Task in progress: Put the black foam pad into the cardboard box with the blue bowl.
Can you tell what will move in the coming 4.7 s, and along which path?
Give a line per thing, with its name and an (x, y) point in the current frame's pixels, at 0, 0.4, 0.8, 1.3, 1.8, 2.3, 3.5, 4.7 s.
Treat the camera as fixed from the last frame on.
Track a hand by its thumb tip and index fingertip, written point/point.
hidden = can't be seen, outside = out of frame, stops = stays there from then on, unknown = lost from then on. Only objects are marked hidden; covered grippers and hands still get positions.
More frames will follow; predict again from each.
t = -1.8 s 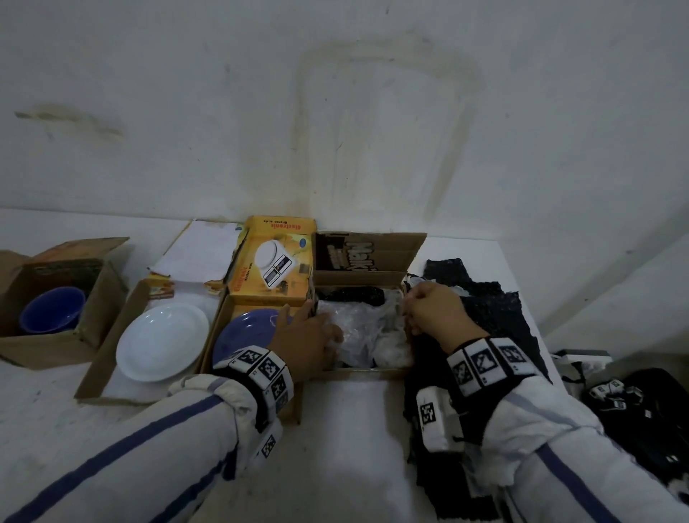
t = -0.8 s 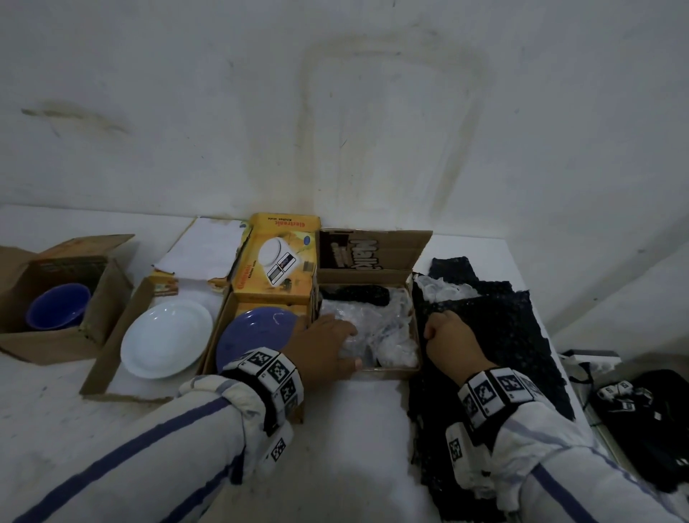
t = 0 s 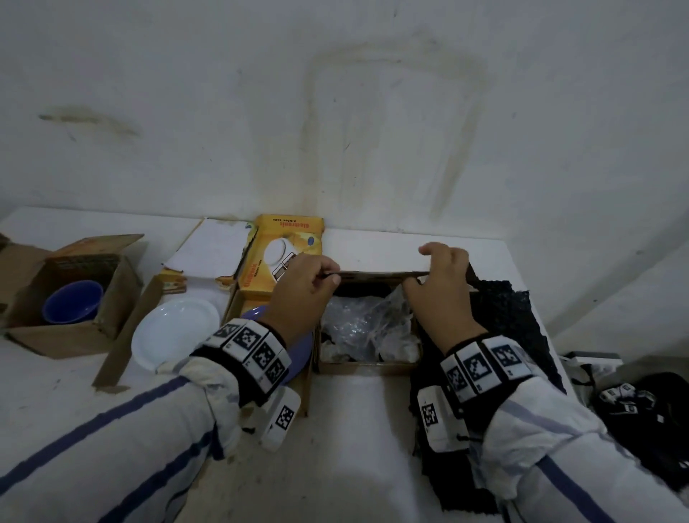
left hand: (333, 273)/(335, 265) (350, 276)/(352, 288) (361, 279)/(359, 278) (357, 272)/(358, 272) (361, 270)/(350, 267) (366, 281)/(367, 278) (370, 369)/(371, 373) (365, 377)/(356, 385)
right hand: (413, 278)/(417, 249) (401, 268)/(391, 261) (398, 264)/(384, 257) (398, 262)/(383, 256) (402, 264)/(387, 255) (411, 272)/(389, 261) (407, 343)/(401, 326) (381, 354)/(366, 350)

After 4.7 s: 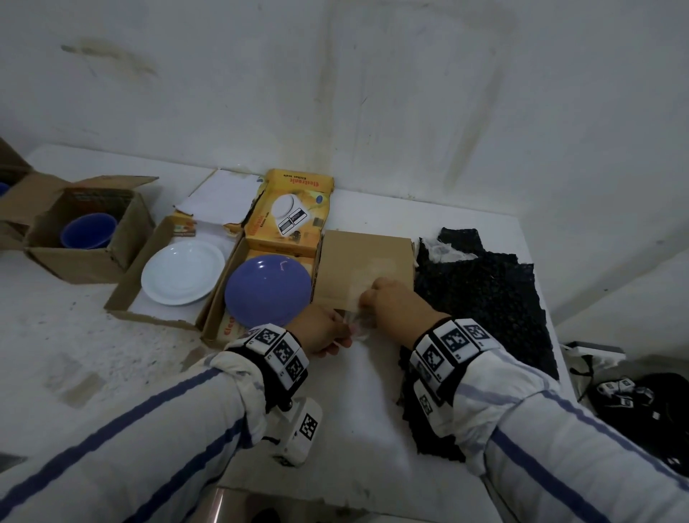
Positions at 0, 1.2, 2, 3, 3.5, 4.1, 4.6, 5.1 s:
left hand: (357, 326)/(347, 332) (351, 329)/(353, 334) (322, 311)/(310, 313) (361, 306)/(360, 271) (348, 310)/(359, 274) (347, 307)/(359, 272) (343, 304)/(359, 268) (334, 296)/(359, 270)
right hand: (375, 307)/(362, 303) (371, 314)/(369, 317) (372, 317)/(367, 313) (366, 308)/(368, 319) (368, 318)/(365, 321) (362, 290)/(374, 274) (360, 288)/(373, 268) (372, 300)/(378, 289)

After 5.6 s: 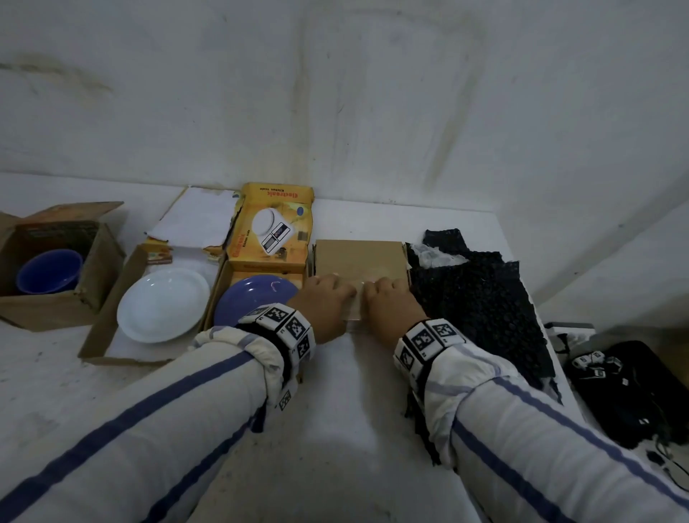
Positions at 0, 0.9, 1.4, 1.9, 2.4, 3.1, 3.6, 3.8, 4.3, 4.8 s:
small black foam piece: hidden (436, 290) (411, 288) (293, 287) (285, 288) (282, 276) (285, 276) stops
left hand: (344, 322)/(351, 288) (425, 315)/(417, 296) (399, 278)/(399, 257) (300, 267)/(305, 267) (234, 316)/(243, 300) (237, 336)/(242, 277) (235, 337)/(242, 278) (235, 336)/(241, 279) (353, 283)/(362, 270) (438, 306)/(432, 300)
right hand: (373, 301)/(371, 285) (459, 293)/(462, 276) (414, 241)/(407, 229) (298, 272)/(285, 253) (289, 281)/(277, 270) (280, 283)/(286, 289) (272, 282)/(279, 293) (274, 286)/(283, 293) (393, 249)/(390, 257) (446, 278)/(435, 268)

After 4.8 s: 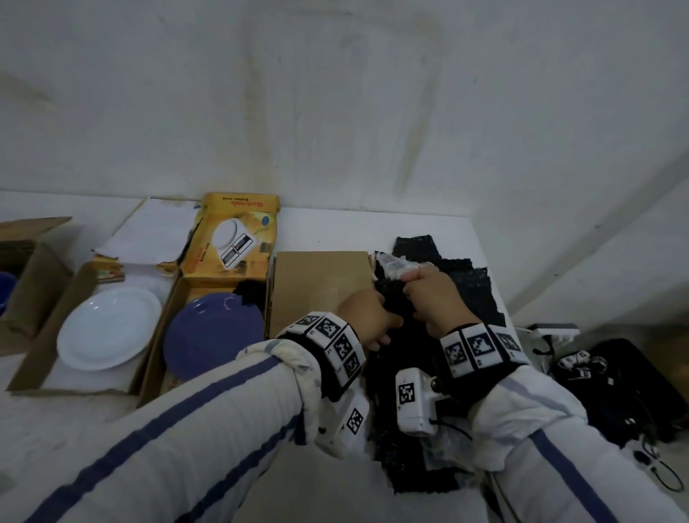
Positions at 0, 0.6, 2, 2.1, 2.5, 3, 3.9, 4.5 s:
small black foam piece: (394, 297) (332, 277) (194, 289) (194, 290) (206, 285) stops
small black foam piece: hidden hidden hidden hidden hidden hidden (362, 284) (196, 319)
left hand: (400, 321)/(392, 315) (311, 261)/(308, 245) (163, 294)/(172, 283) (162, 297)/(172, 284) (170, 288)/(180, 280) (343, 300)/(358, 301) (361, 276)/(363, 269) (203, 321)/(203, 311)
right hand: (410, 290)/(397, 281) (333, 268)/(311, 249) (194, 280)/(196, 275) (194, 289)/(199, 292) (214, 268)/(206, 270) (379, 266)/(379, 272) (372, 300)/(351, 273) (211, 328)/(180, 300)

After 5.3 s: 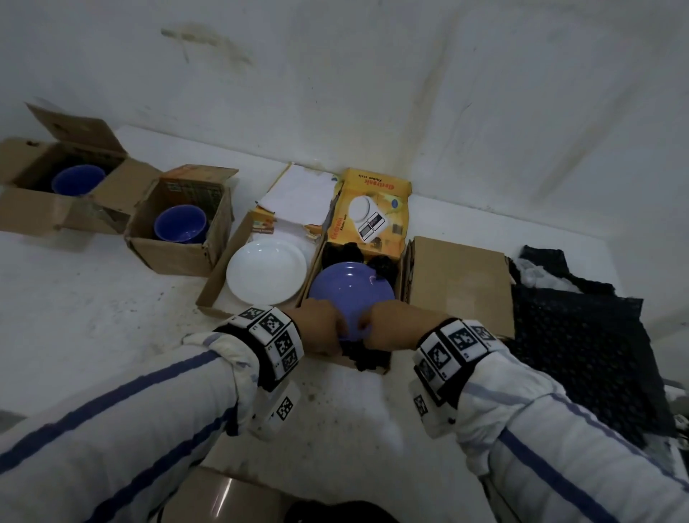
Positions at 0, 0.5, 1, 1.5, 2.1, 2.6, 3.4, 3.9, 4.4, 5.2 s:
small black foam piece: hidden hidden hidden (573, 337) (480, 299) (328, 312) (304, 334) (322, 338) stops
black foam pad: hidden hidden hidden hidden hidden hidden hidden hidden (550, 351) (563, 341)
left hand: (338, 348)/(346, 334) (353, 319)/(352, 322) (532, 340)/(536, 339) (573, 363)/(566, 350) (445, 286)/(448, 280) (319, 306)/(325, 296) (295, 319)/(302, 315) (343, 285)/(345, 289) (523, 345)/(527, 356) (554, 326)/(542, 319)
right hand: (365, 340)/(363, 333) (380, 319)/(377, 324) (559, 315)/(550, 319) (571, 317)/(558, 317) (473, 279)/(471, 267) (331, 301)/(334, 294) (316, 317)/(312, 319) (381, 294)/(365, 294) (564, 310)/(550, 315) (557, 288)/(552, 294)

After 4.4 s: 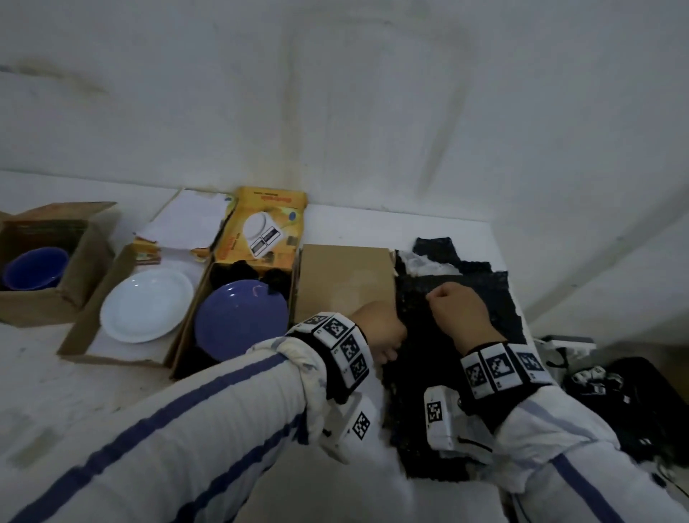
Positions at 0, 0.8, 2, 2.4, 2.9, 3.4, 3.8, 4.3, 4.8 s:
black foam pad: (422, 334) (420, 324) (227, 326) (222, 326) (226, 325) (228, 309) stops
black foam pad: hidden hidden hidden hidden hidden hidden (425, 332) (435, 326) (350, 302)
left hand: (400, 333)/(402, 343) (415, 310)/(399, 306) (201, 320)/(195, 309) (207, 332)/(219, 303) (216, 329)/(227, 296) (326, 293)/(334, 281) (403, 315)/(403, 325) (425, 325)/(420, 311) (321, 279)/(313, 248)
right hand: (434, 294)/(426, 301) (418, 275)/(412, 281) (267, 293)/(263, 292) (233, 339)/(240, 303) (230, 347)/(244, 302) (342, 273)/(338, 273) (437, 286)/(430, 289) (433, 294)/(424, 296) (372, 289)/(367, 258)

